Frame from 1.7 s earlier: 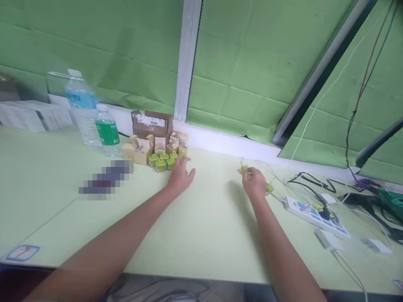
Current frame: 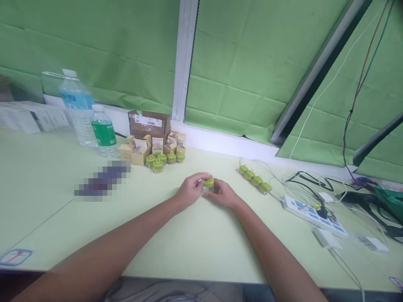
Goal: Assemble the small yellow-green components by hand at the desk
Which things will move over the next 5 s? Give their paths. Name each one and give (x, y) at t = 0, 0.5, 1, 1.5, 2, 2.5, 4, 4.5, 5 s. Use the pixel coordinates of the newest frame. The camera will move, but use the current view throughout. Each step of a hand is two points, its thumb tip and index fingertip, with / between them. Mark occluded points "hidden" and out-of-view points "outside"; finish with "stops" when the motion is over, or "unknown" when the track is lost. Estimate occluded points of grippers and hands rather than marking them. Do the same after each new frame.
yellow-green container lid: (209, 182) (205, 177) (207, 178) (207, 180) (204, 183) hidden (196, 181) stops
small clear container base with white insert: (208, 189) (207, 182) (208, 183) (208, 184) (206, 187) hidden (214, 178) (211, 182) (208, 186)
left hand: (205, 183)/(212, 181) (203, 176)/(205, 172) (204, 177)/(207, 174) (205, 176)/(202, 174) (202, 188)/(207, 179) (204, 189)/(210, 189) (201, 186)/(201, 180) (196, 185)/(200, 177) (196, 186)/(199, 179)
right hand: (206, 194)/(207, 186) (217, 181)/(217, 175) (206, 183)/(204, 179) (206, 186)/(205, 177) (210, 190)/(203, 180) (208, 193)/(203, 188) (215, 178)/(217, 175) (210, 183)/(210, 180) (209, 190)/(206, 184)

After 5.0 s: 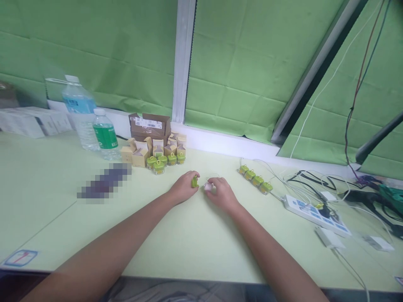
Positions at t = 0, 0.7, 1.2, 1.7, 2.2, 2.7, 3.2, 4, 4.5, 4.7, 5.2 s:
yellow-green container lid: (195, 182) (204, 185) (209, 174) (205, 183) stops
left hand: (196, 187)/(199, 179) (213, 192)/(213, 175) (202, 174)/(202, 173) (207, 185)/(208, 181) (206, 182)/(207, 181) (207, 185)/(207, 184) (206, 182)/(206, 183) (206, 183)/(207, 182) (208, 183)/(208, 182) (208, 182)/(208, 181) (205, 184)/(202, 186)
right hand: (209, 191)/(207, 184) (206, 185)/(201, 185) (214, 177)/(214, 175) (209, 183)/(208, 183) (206, 186)/(205, 181) (208, 184)/(205, 183) (206, 184)/(207, 183) (206, 183)/(205, 183) (206, 183)/(207, 183) (208, 181)/(207, 181) (205, 182)/(205, 179)

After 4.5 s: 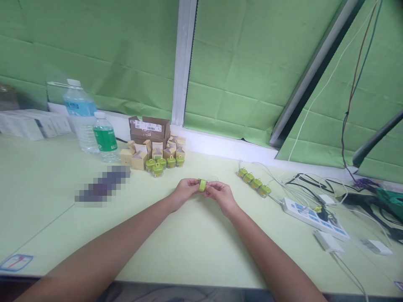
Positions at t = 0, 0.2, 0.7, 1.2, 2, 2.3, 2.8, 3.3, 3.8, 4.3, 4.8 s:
yellow-green container lid: (203, 185) (203, 183) (203, 186) (205, 191) (201, 192) (199, 194) (198, 192) (195, 193) (196, 193) stops
small yellow ring-topped pin: hidden hidden hidden hidden hidden hidden hidden hidden (187, 178) (194, 175) (197, 175)
left hand: (207, 186)/(207, 185) (207, 185)/(207, 184) (204, 187)/(201, 190) (203, 190)/(202, 192) (195, 177)/(190, 178) (192, 172)/(187, 174) (189, 172)/(192, 172) (189, 168)/(191, 169) (187, 172)/(191, 170) (194, 174)/(198, 172) (196, 175)/(200, 173)
right hand: (205, 186)/(206, 186) (207, 184)/(206, 184) (204, 185)/(204, 182) (204, 187)/(206, 182) (199, 196)/(206, 192) (196, 201)/(201, 196) (197, 198)/(199, 195) (195, 198)/(195, 198) (199, 196)/(195, 194) (204, 191)/(200, 186) (207, 188)/(204, 182)

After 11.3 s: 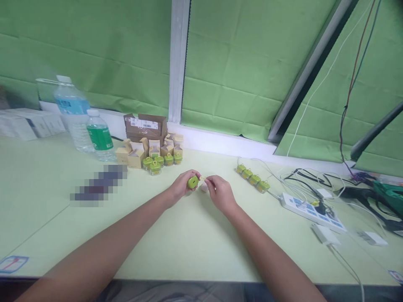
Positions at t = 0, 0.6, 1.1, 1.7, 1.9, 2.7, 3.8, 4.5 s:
left hand: (197, 175)/(200, 179) (203, 180)/(202, 178) (203, 180)/(201, 180) (203, 181)/(202, 181) (203, 181)/(201, 180) (203, 182)/(202, 181) (197, 170)/(203, 179) (200, 174)/(203, 182)
right hand: (208, 181)/(204, 182) (208, 181)/(204, 182) (206, 182)/(202, 182) (203, 182)/(204, 177) (204, 181)/(206, 176) (206, 183)/(205, 173) (201, 188)/(197, 173) (202, 188)/(198, 176)

